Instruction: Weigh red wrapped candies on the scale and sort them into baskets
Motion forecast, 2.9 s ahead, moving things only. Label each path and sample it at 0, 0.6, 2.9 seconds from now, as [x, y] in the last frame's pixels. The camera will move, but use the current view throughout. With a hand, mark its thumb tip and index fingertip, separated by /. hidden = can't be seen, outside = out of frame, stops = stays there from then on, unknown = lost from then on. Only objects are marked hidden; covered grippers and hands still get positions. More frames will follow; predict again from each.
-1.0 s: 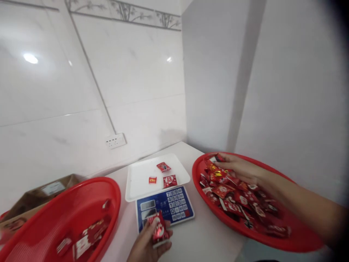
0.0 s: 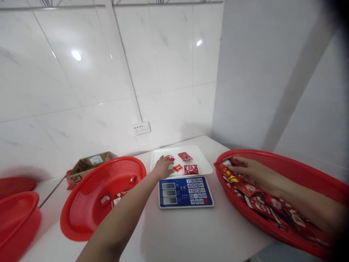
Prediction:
red and yellow candy packet: [229, 175] [193, 161] [182, 162]
left hand: [175, 170]/[176, 165] [167, 168]/[175, 167] [186, 168]/[185, 161]
right hand: [226, 167]/[223, 162] [190, 155]/[190, 153] [257, 205]/[240, 187]

